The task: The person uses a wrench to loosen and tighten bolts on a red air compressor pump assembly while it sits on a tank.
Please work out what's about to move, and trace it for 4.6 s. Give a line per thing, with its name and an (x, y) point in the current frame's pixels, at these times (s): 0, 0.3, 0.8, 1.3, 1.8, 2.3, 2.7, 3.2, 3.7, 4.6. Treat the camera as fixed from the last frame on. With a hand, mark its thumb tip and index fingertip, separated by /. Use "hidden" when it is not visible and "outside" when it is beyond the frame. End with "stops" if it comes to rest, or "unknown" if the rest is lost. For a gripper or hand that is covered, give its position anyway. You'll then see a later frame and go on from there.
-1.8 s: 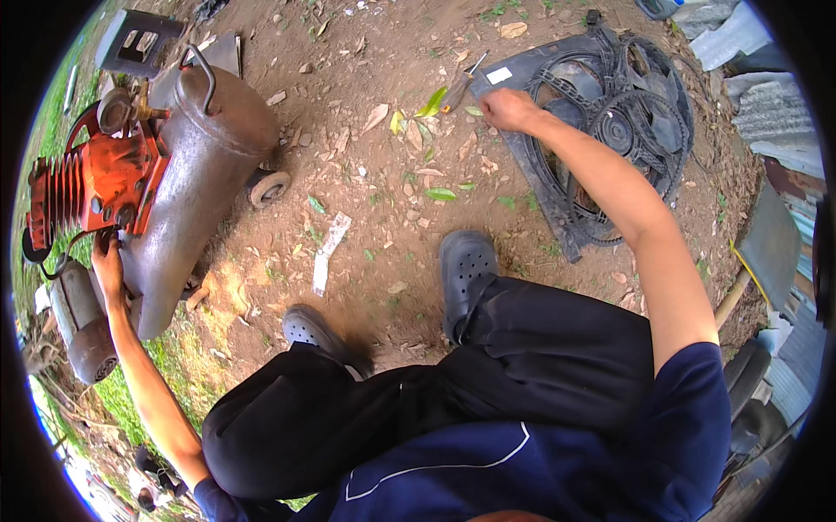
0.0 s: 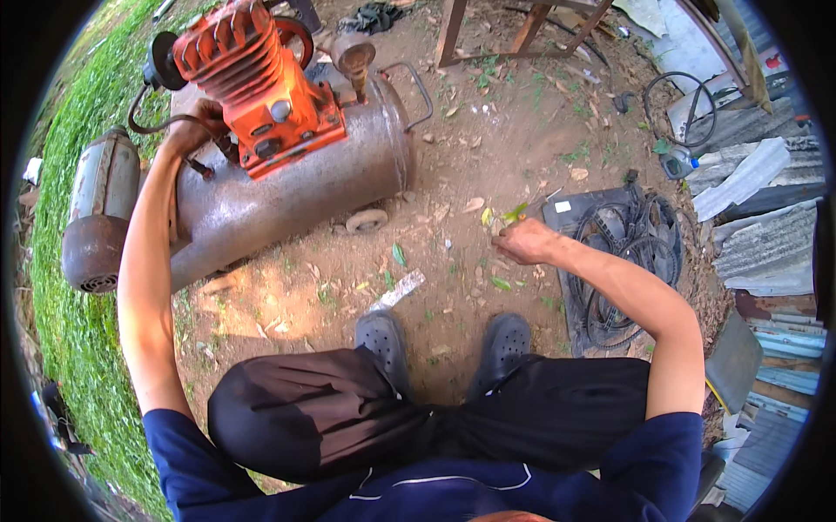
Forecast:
left hand: (233, 118)/(238, 115) (224, 107)/(223, 110) (216, 114)/(215, 115) (202, 118)/(204, 121) (209, 118)/(210, 115) (241, 161)/(224, 174) (399, 149)/(378, 158) (395, 159)/(389, 152) (323, 151)/(312, 151) (297, 170)/(288, 160)
right hand: (501, 251)/(506, 245) (504, 256)/(504, 249) (515, 245)/(515, 238) (508, 248)/(506, 240) (513, 251)/(513, 243) (513, 242)/(515, 234) (467, 199)/(467, 197) (412, 134)/(415, 132) (345, 124)/(344, 116) (509, 5)/outside

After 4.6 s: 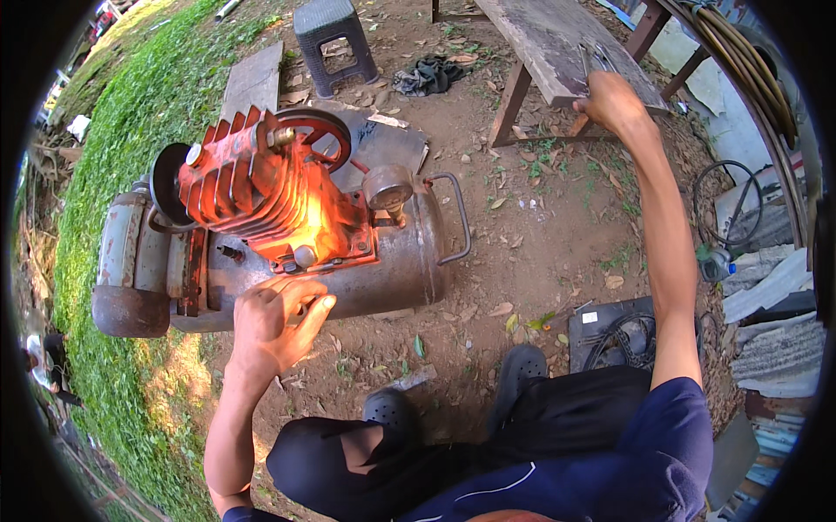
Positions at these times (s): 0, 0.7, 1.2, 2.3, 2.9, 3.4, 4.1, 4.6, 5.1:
silver combination wrench: (585, 65) (578, 115) (412, 287) (369, 330) (386, 276) (389, 260) (392, 246) (401, 268) (358, 335)
left hand: (325, 304)/(317, 294) (351, 348)/(344, 333) (347, 328)/(337, 298) (352, 281)/(355, 231) (357, 297)/(343, 249) (366, 302)/(349, 245) (362, 297)/(351, 239) (364, 297)/(355, 240) (346, 289)/(349, 234)
right hand: (577, 104)/(597, 95) (579, 148)/(566, 134) (471, 252)/(495, 267) (393, 337)/(394, 354) (452, 270)/(437, 269) (445, 223)/(457, 239) (437, 207)/(467, 219) (444, 237)/(480, 254) (367, 361)/(362, 360)

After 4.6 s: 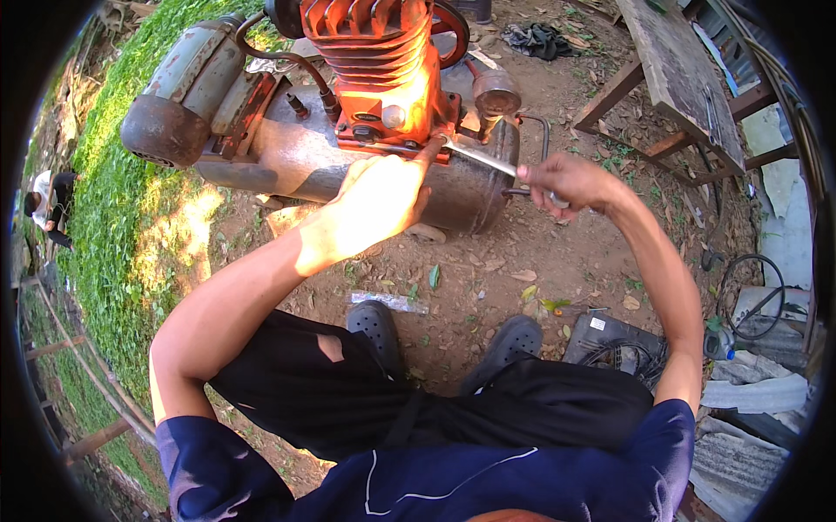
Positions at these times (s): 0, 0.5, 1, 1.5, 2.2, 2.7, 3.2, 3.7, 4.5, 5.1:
silver combination wrench: (492, 162) (422, 204) (503, 144) (488, 143) (492, 185) (415, 212) (509, 147) (490, 141) (423, 204) (472, 181)
left hand: (420, 193)/(436, 135) (407, 178)/(433, 127) (408, 196)/(420, 137) (414, 197)/(430, 136) (414, 194)/(435, 132) (401, 180)/(426, 123) (412, 199)/(427, 132) (412, 198)/(426, 134) (408, 182)/(437, 135) (402, 196)/(415, 155)
right hand: (518, 172)/(543, 204) (396, 257)/(389, 256) (535, 175)/(525, 183) (519, 144)/(531, 163) (505, 198)/(525, 235) (388, 269)/(380, 273) (543, 165)/(545, 194) (521, 142)/(538, 164) (404, 246)/(396, 248) (498, 209)/(485, 213)

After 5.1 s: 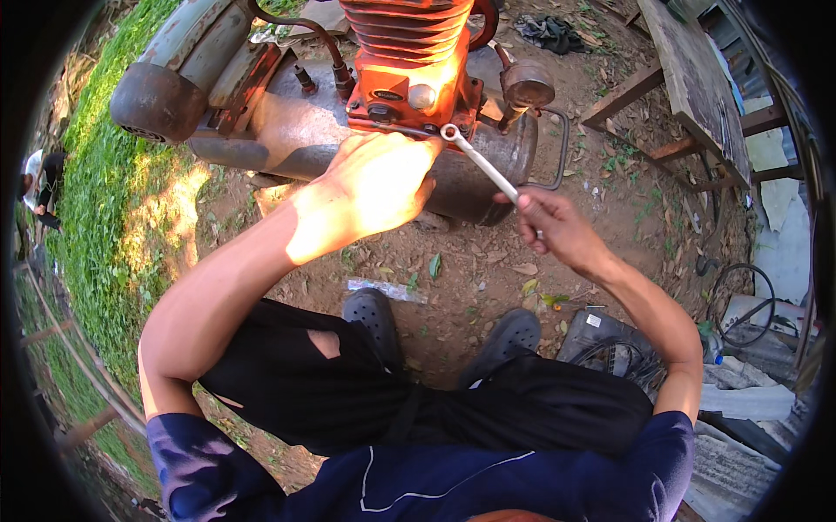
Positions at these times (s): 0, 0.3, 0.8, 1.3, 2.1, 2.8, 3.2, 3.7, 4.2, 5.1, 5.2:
silver combination wrench: (490, 171) (518, 143) (508, 129) (478, 195) (527, 139) (505, 123) (507, 129) (507, 131) (502, 171) (472, 189) (471, 189)
left hand: (418, 182)/(434, 139) (431, 181)/(448, 124) (427, 180)/(451, 120) (420, 178)/(455, 119) (421, 173)/(405, 169) (431, 182)/(447, 127) (433, 181)/(453, 120) (448, 180)/(452, 122) (439, 178)/(449, 117) (433, 166)/(444, 133) (435, 146)/(423, 132)
right hand: (516, 203)/(501, 205) (551, 153)/(552, 170) (535, 125)/(553, 148) (471, 213)/(475, 243) (556, 159)/(554, 175) (533, 123)/(558, 139) (533, 138)/(563, 156) (531, 134)/(570, 163) (512, 180)/(523, 222) (465, 186)/(449, 213) (466, 182)/(448, 210)

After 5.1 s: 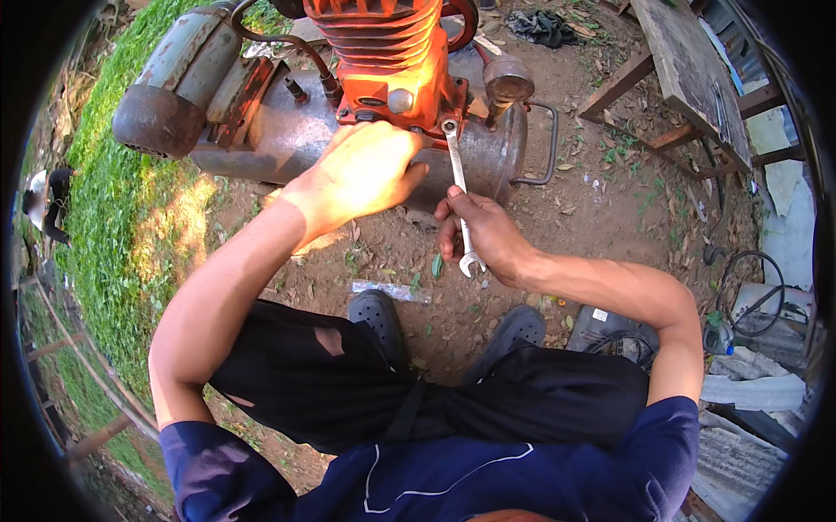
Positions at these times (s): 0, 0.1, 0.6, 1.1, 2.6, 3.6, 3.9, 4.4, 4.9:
silver combination wrench: (460, 189) (459, 189) (459, 186) (429, 191) (493, 133) (488, 143) (489, 147) (492, 163) (484, 177)
left hand: (419, 169)/(429, 136) (417, 150)/(406, 137) (376, 133)/(333, 84) (385, 130)/(353, 97) (380, 150)/(347, 91) (389, 150)/(337, 82) (388, 149)/(338, 83) (391, 150)/(344, 82) (388, 144)/(345, 89)
right hand: (453, 186)/(439, 214) (453, 183)/(438, 210) (463, 178)/(448, 210) (437, 172)/(401, 194) (509, 145)/(510, 135) (495, 151)/(502, 155) (495, 152)/(497, 158) (487, 160)/(486, 181) (477, 165)/(467, 196)

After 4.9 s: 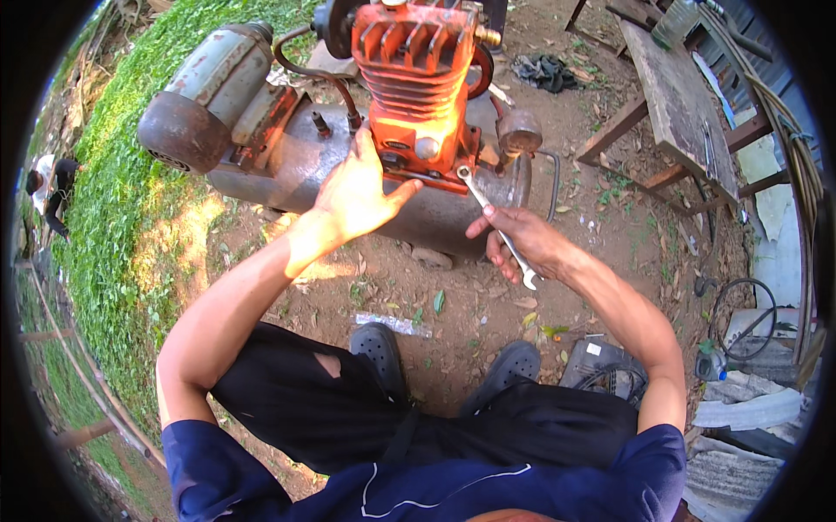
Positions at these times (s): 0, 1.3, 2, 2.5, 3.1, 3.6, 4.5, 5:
silver combination wrench: (494, 219) (478, 233) (464, 232) (444, 226) (438, 220) (506, 184) (495, 187) (505, 193)
left hand: (408, 184)/(371, 128) (444, 192)/(383, 127) (444, 191)/(380, 121) (438, 184)/(385, 123) (426, 165)/(381, 115) (429, 177)/(383, 123) (438, 193)/(377, 128) (432, 194)/(382, 139)
right hand: (488, 208)/(477, 236) (481, 215)/(468, 240) (471, 205)/(453, 229) (461, 203)/(433, 217) (464, 195)/(433, 209) (508, 185)/(516, 207) (493, 186)/(524, 214) (514, 200)/(535, 202)

